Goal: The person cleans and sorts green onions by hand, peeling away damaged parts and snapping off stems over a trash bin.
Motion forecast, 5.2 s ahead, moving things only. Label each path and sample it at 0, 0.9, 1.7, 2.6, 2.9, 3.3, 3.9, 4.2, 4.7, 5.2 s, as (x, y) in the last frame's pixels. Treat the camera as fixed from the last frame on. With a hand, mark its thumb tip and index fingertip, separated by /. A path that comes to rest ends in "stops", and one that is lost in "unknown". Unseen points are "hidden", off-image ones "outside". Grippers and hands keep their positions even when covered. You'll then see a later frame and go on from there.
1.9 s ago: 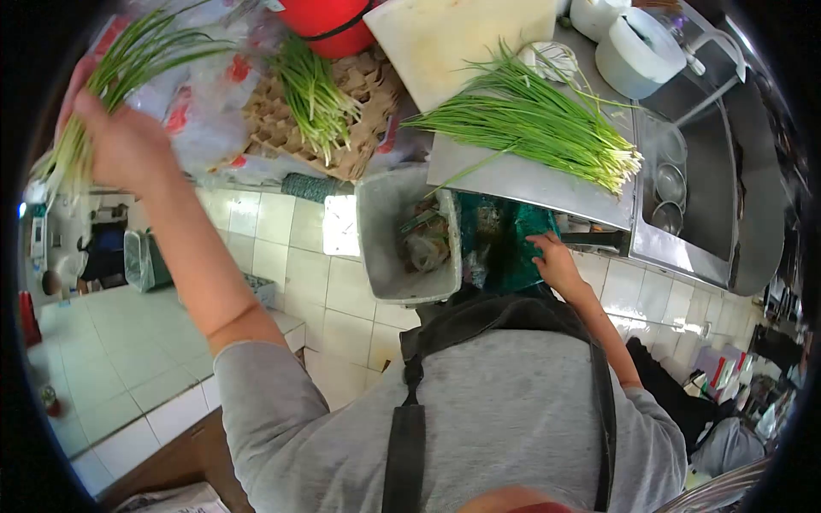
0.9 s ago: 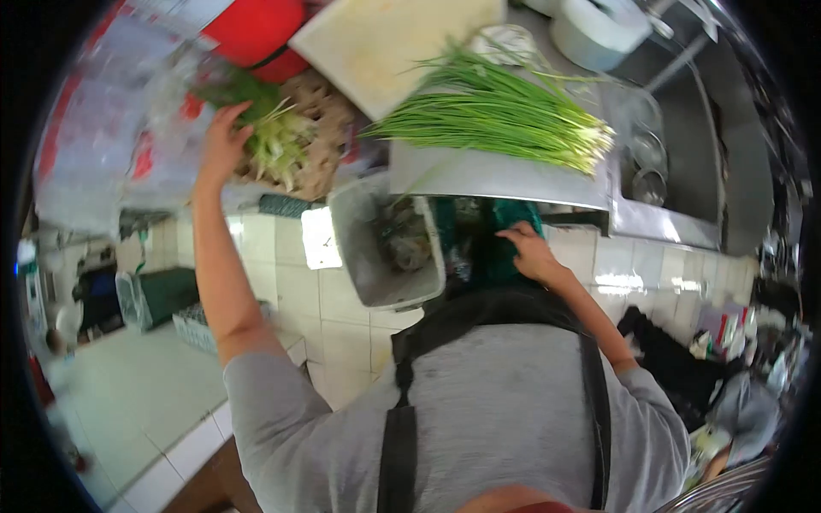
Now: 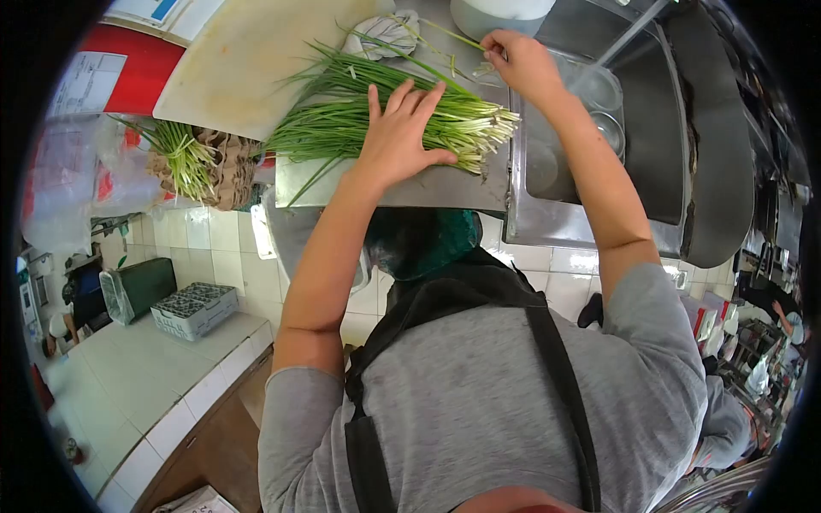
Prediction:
large pile of green onions: (391, 118) (388, 127) (360, 156) stops
thin green onion scraps: (459, 37) (428, 52) (428, 52) (478, 55) (500, 66) (492, 258) hidden hidden hidden hidden
left hand: (447, 136)/(445, 94) (389, 165)/(427, 80) (354, 144)/(349, 90) (495, 98)/(492, 75) (498, 104)/(503, 100) (466, 257)/(471, 255) (371, 255)/(387, 250) (390, 199)/(404, 183) (424, 145)/(440, 108) (418, 164)/(440, 143)
right hand: (492, 56)/(488, 48) (433, 163)/(458, 108) (432, 81)/(446, 47) (534, 128)/(531, 105) (536, 161)/(531, 141) (538, 256)/(535, 240) (443, 297)/(434, 287) (478, 335)/(476, 328) (523, 387)/(528, 381) (539, 369)/(541, 361)

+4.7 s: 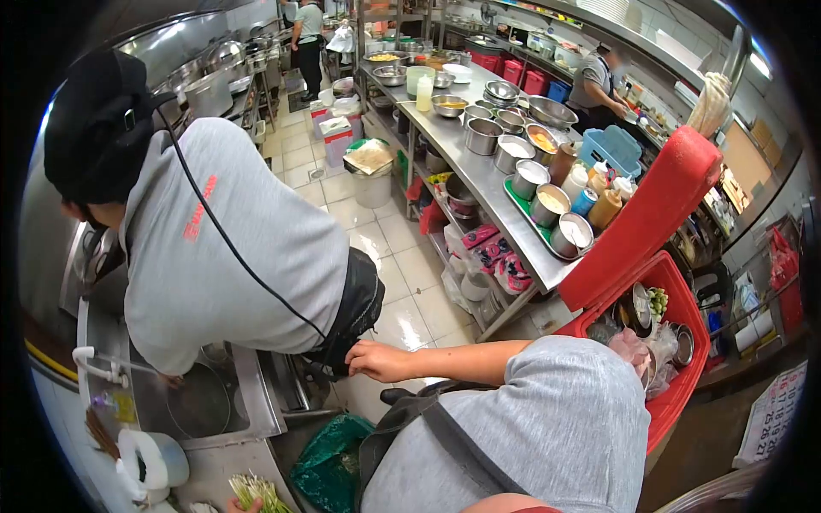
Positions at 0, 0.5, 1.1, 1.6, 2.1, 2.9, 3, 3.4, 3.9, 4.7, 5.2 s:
thick bunch of green onions: hidden hidden outside hidden outside (279, 500) (280, 499) (288, 497) (289, 493) (298, 490) (304, 485)
left hand: (257, 494)/(235, 486) (256, 502)/(243, 490) (232, 512)/(227, 507) unknown
right hand: (365, 372)/(355, 374) (347, 365)/(336, 371) (334, 395)/(323, 401) (270, 451)/(260, 459) unknown

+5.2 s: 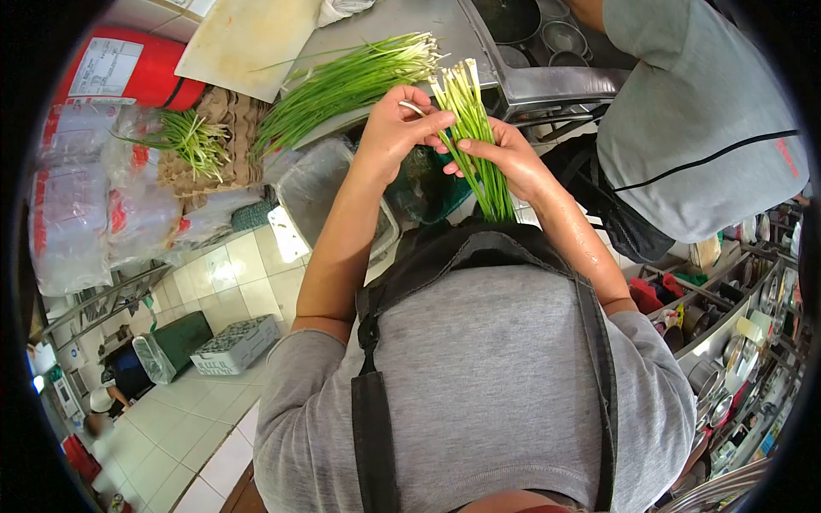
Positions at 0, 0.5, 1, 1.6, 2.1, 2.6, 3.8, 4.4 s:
thick bunch of green onions: (477, 137) (484, 145) (484, 152) (482, 150) (485, 144) (489, 140) (497, 142) (489, 141)
left hand: (446, 115)/(436, 106) (444, 122)/(443, 112) (461, 130)/(455, 129) (440, 123)/(438, 126) (427, 108)/(428, 111) (418, 103)/(420, 101) (411, 152)/(415, 130) (440, 118)/(440, 116)
right hand: (462, 143)/(448, 127) (470, 146)/(457, 132) (467, 159)/(454, 141) (469, 151)/(452, 144) (468, 142)/(456, 137) (474, 138)/(457, 129) (479, 137)/(470, 132) (470, 139)/(466, 132)

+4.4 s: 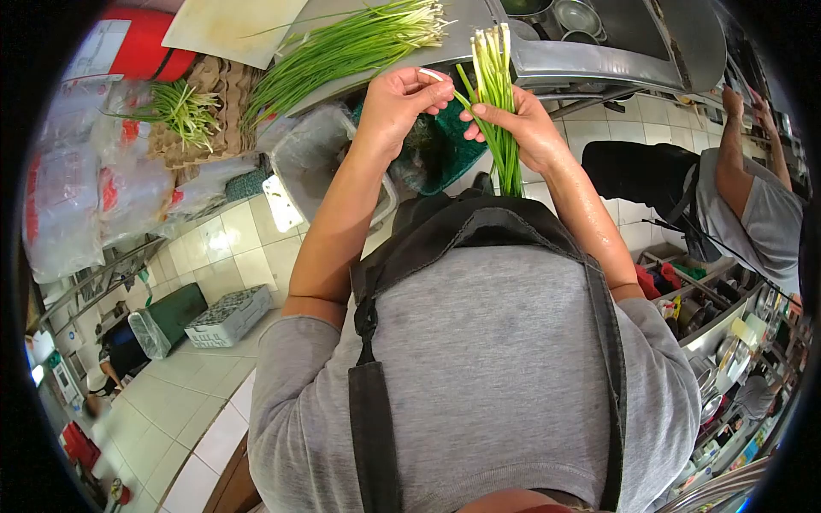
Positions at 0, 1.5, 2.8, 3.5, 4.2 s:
thick bunch of green onions: (498, 112) (521, 108) (517, 121) (510, 125) (505, 113)
thin bunch of green onions: hidden (448, 93) (385, 113) (439, 114) (383, 97)
left hand: (445, 84)/(445, 82) (424, 37)/(433, 41) (406, 55)/(404, 61) (477, 77)/(473, 86) (393, 43)/(395, 52)
right hand: (478, 108)/(473, 100) (511, 93)/(491, 80) (497, 113)/(488, 107) (492, 111)/(471, 102) (486, 108)/(474, 100)

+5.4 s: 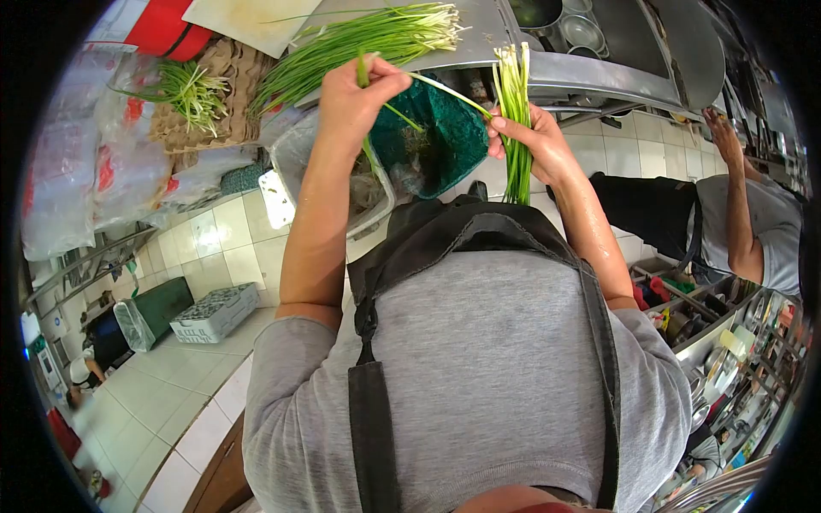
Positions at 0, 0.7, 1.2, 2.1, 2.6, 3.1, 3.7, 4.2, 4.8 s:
thick bunch of green onions: (516, 122) (510, 121) (533, 117) (539, 125) (522, 121) (530, 122) (530, 120) (540, 121) (518, 109)
thin bunch of green onions: (367, 105) (423, 111) (407, 105) (390, 113) (439, 105) (411, 89) (441, 103) (402, 86) (454, 99)
left hand: (410, 78)/(400, 81) (447, 70)/(462, 83) (428, 55)/(433, 57) (423, 95)/(417, 88) (488, 84)/(485, 77) (446, 48)/(439, 47) (478, 69)/(480, 70) (431, 40)/(430, 48) (497, 76)/(497, 71)
right hand: (498, 119)/(491, 116) (498, 109)/(481, 107) (525, 103)/(503, 94) (522, 118)/(515, 107) (505, 109)/(499, 102) (509, 122)/(507, 109) (511, 115)/(506, 105) (518, 118)/(515, 110) (504, 101)/(492, 93)

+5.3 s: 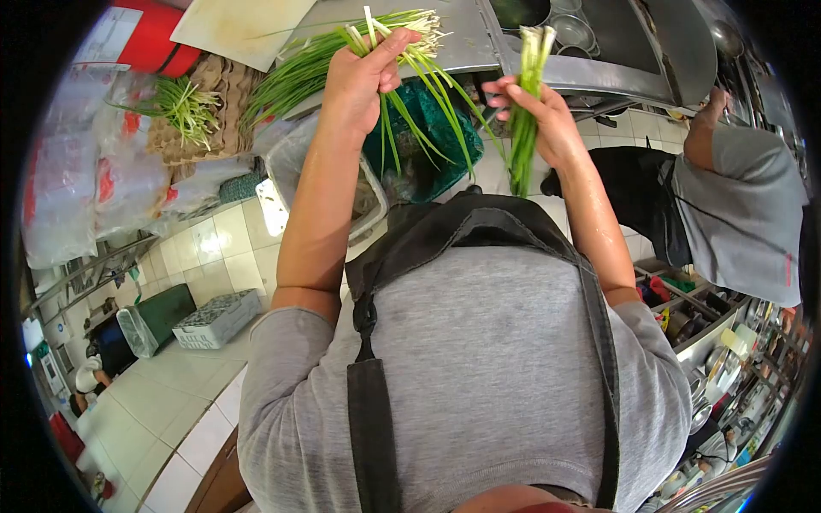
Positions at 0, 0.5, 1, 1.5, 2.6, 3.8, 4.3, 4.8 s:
thick bunch of green onions: (527, 109) (474, 94) (474, 129) (426, 116) (454, 113) (439, 129) (447, 129) (459, 128)
thin bunch of green onions: (395, 90) (372, 91) (194, 130) (203, 145) (327, 124) (351, 123) (337, 126) (343, 131)
left hand: (404, 32)/(416, 39) (377, 41)/(387, 45) (136, 114)/(153, 99) (165, 118)/(185, 110) (347, 78)/(346, 79) (387, 91)/(381, 90) (361, 83)/(357, 85) (388, 113)/(389, 106)
right hand: (514, 86)/(500, 82) (446, 105)/(452, 93) (457, 139)/(457, 133) (413, 114)/(406, 110) (443, 99)/(427, 90) (420, 117)/(407, 111) (432, 122)/(417, 115) (437, 118)/(432, 114)

